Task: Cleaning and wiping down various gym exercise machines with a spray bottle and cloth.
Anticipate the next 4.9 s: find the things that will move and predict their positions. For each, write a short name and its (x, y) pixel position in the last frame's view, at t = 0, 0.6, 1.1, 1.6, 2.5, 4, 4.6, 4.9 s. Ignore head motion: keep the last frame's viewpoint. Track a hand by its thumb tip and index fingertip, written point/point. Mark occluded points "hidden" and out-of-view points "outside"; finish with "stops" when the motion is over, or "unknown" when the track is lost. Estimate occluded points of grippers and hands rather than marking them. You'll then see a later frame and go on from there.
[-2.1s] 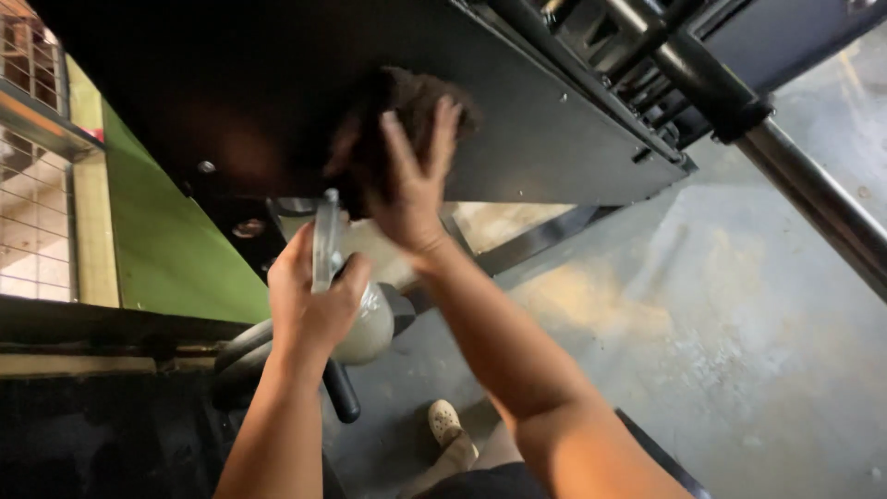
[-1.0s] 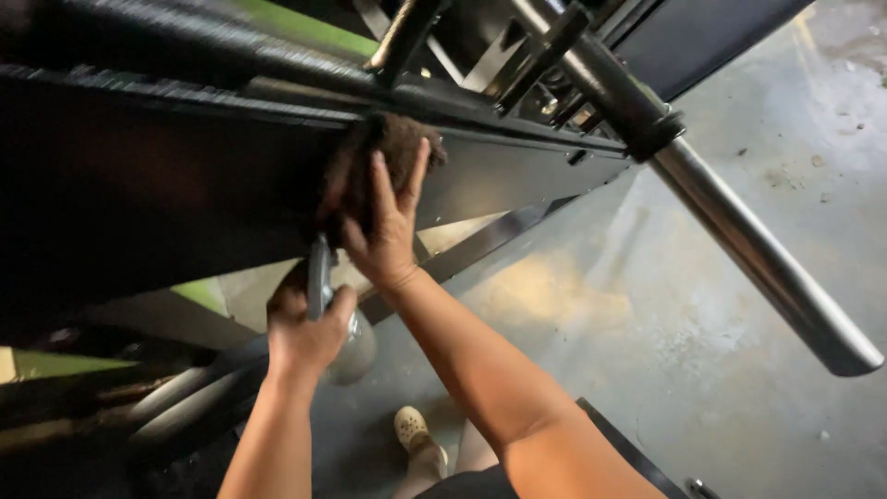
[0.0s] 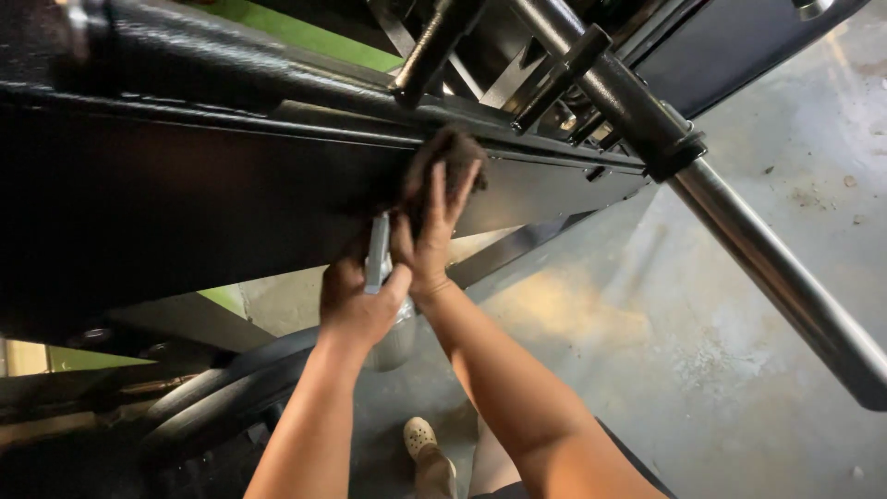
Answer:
translucent ribbed spray bottle: (387, 308) (308, 344) (351, 338) (388, 320) (476, 268) (400, 305) (376, 314) (393, 319)
dark brown cloth: (441, 173) (366, 169) (444, 228) (481, 211) (549, 166) (468, 214) (505, 174) (490, 189)
left hand: (402, 264)/(390, 242) (321, 304)/(318, 264) (367, 301)/(368, 271) (403, 287)/(403, 270) (492, 238)/(486, 225) (426, 270)/(422, 252) (400, 281)/(401, 260) (416, 281)/(418, 259)
right hand: (425, 206)/(455, 161) (345, 205)/(372, 167) (456, 223)/(445, 222) (498, 202)/(488, 196) (553, 166)/(565, 152) (476, 211)/(502, 197) (496, 179)/(535, 163) (484, 198)/(500, 181)

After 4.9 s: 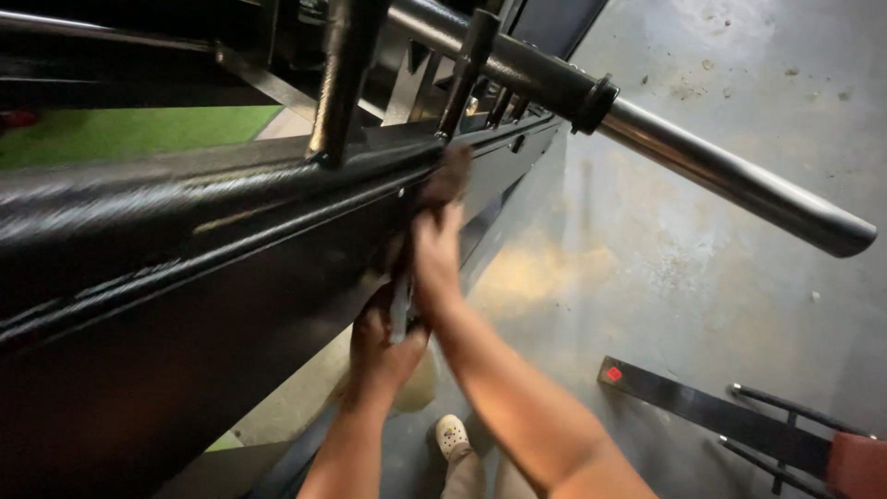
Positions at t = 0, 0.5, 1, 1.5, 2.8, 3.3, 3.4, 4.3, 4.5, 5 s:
translucent ribbed spray bottle: (409, 360) (440, 318) (443, 313) (393, 405) (679, 266) (680, 199) (676, 194) (811, 82) (724, 50) (629, 70)
dark brown cloth: (441, 191) (461, 206) (447, 239) (350, 291) (656, 130) (856, 224) (873, 189) (771, 122) (743, 52) (569, 9)
left hand: (414, 312)/(406, 290) (447, 277)/(437, 262) (450, 282)/(438, 266) (417, 356)/(411, 315) (695, 216)/(669, 188) (701, 144)/(679, 122) (695, 141)/(669, 120) outside outside outside/(571, 14)
right hand: (440, 203)/(447, 180) (474, 194)/(474, 190) (461, 234)/(444, 242) (449, 230)/(443, 226) (642, 165)/(651, 67) (840, 210)/(793, 166) (868, 182)/(809, 147) (759, 130)/(734, 122) (744, 42)/(701, 25) (578, 57)/(556, 47)

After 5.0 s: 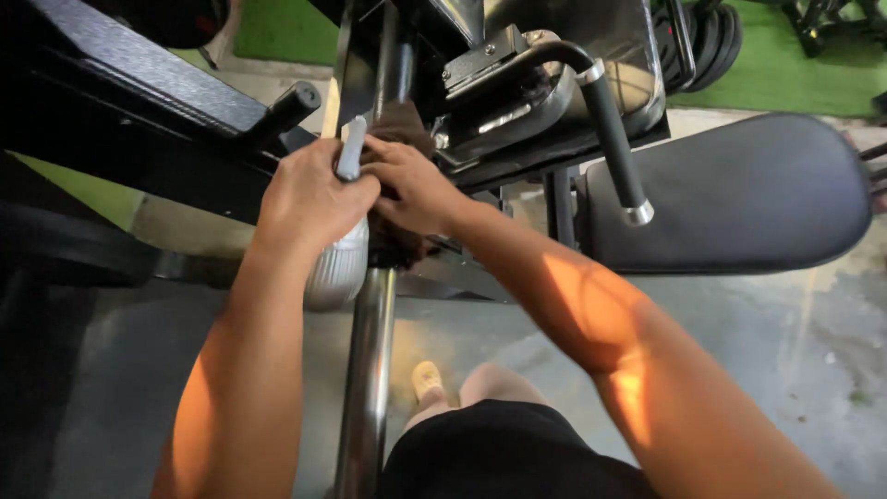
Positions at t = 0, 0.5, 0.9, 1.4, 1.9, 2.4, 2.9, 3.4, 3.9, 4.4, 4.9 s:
translucent ribbed spray bottle: (338, 243) (375, 181) (382, 151) (382, 165) (454, 162) (448, 194) (506, 171) (508, 208) (516, 219) (523, 237) (551, 245)
dark brown cloth: (399, 173) (378, 55) (376, 54) (434, 49) (519, 43) (447, 71) (604, 61) (528, 56) (599, 105) (682, 187) (591, 131)
left hand: (370, 179)/(353, 166) (387, 134)/(369, 130) (395, 96)/(378, 95) (416, 91)/(385, 85) (479, 103)/(464, 100) (452, 136)/(435, 121) (525, 114)/(513, 91) (523, 155)/(515, 139) (549, 179)/(541, 164) (559, 199)/(552, 182) (576, 206)/(565, 187)
right hand: (366, 207)/(350, 180) (361, 70)/(358, 49) (363, 93)/(358, 53) (349, 166)/(349, 148) (519, 61)/outside (426, 114)/(428, 105) (615, 64)/(611, 37) (526, 96)/(513, 50) (591, 138)/(626, 107) (694, 192)/(721, 176) (590, 134)/(598, 85)

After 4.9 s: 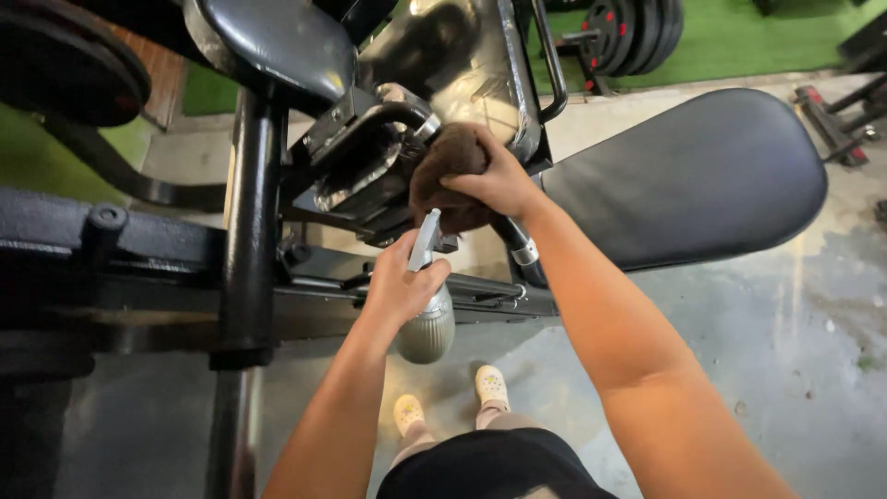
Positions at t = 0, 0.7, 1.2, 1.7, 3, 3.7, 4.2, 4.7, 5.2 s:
translucent ribbed spray bottle: (425, 305) (478, 311) (518, 323) (464, 305) (382, 331) (381, 340) (385, 377) (390, 362) (424, 351)
dark brown cloth: (452, 177) (482, 197) (529, 230) (426, 149) (353, 185) (393, 194) (359, 271) (379, 276) (431, 265)
left hand: (442, 261)/(436, 238) (483, 273)/(469, 255) (526, 283)/(512, 257) (468, 265)/(453, 242) (373, 289)/(367, 279) (367, 298)/(355, 287) (367, 341)/(354, 329) (382, 326)/(373, 311) (425, 320)/(417, 301)
right hand: (447, 183)/(451, 128) (465, 206)/(490, 129) (534, 254)/(530, 208) (414, 147)/(442, 65) (355, 213)/(352, 212) (428, 211)/(420, 207) (365, 290)/(347, 265) (415, 287)/(396, 262) (427, 299)/(424, 266)

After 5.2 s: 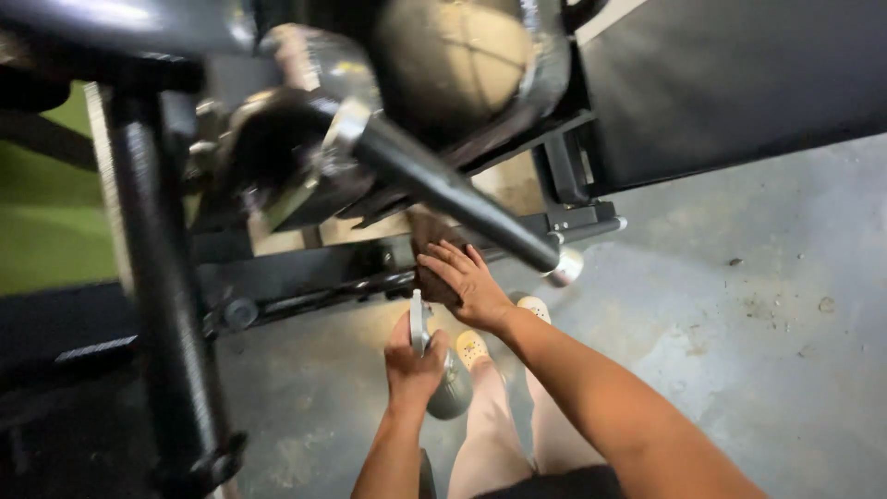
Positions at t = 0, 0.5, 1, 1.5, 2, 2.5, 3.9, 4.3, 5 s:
translucent ribbed spray bottle: (441, 374) (484, 354) (532, 345) (573, 320) (569, 299) (588, 286) (603, 274) (588, 292) (561, 319)
dark brown cloth: (437, 256) (494, 238) (556, 238) (607, 233) (570, 225) (623, 214) (617, 244) (566, 267) (546, 231)
left hand: (437, 334)/(425, 310) (489, 313)/(484, 286) (543, 309)/(531, 285) (578, 285)/(565, 268) (574, 272)/(564, 255) (599, 263)/(593, 250) (614, 254)/(604, 241) (596, 266)/(587, 249) (564, 285)/(551, 269)
right hand: (438, 300)/(427, 260) (473, 292)/(477, 253) (590, 268)/(571, 241) (601, 246)/(597, 231) (558, 229)/(565, 220) (617, 207)/(631, 203) (627, 241)/(621, 238) (578, 259)/(560, 262) (552, 251)/(531, 236)

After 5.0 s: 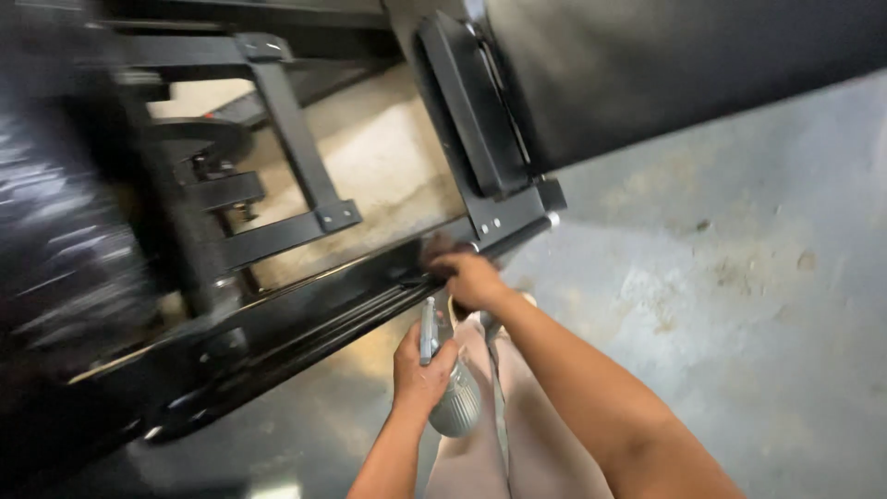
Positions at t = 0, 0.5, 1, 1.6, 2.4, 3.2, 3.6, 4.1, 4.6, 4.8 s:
translucent ribbed spray bottle: (449, 385) outside outside outside outside outside outside outside hidden hidden
dark brown cloth: (446, 258) (445, 274) outside outside outside outside outside outside hidden outside
left hand: (450, 343)/(439, 319) (483, 471)/(458, 405) outside outside outside outside outside outside unknown
right hand: (454, 283)/(431, 265) (465, 244)/(403, 225) (71, 291)/outside (35, 164)/outside outside outside outside outside unknown

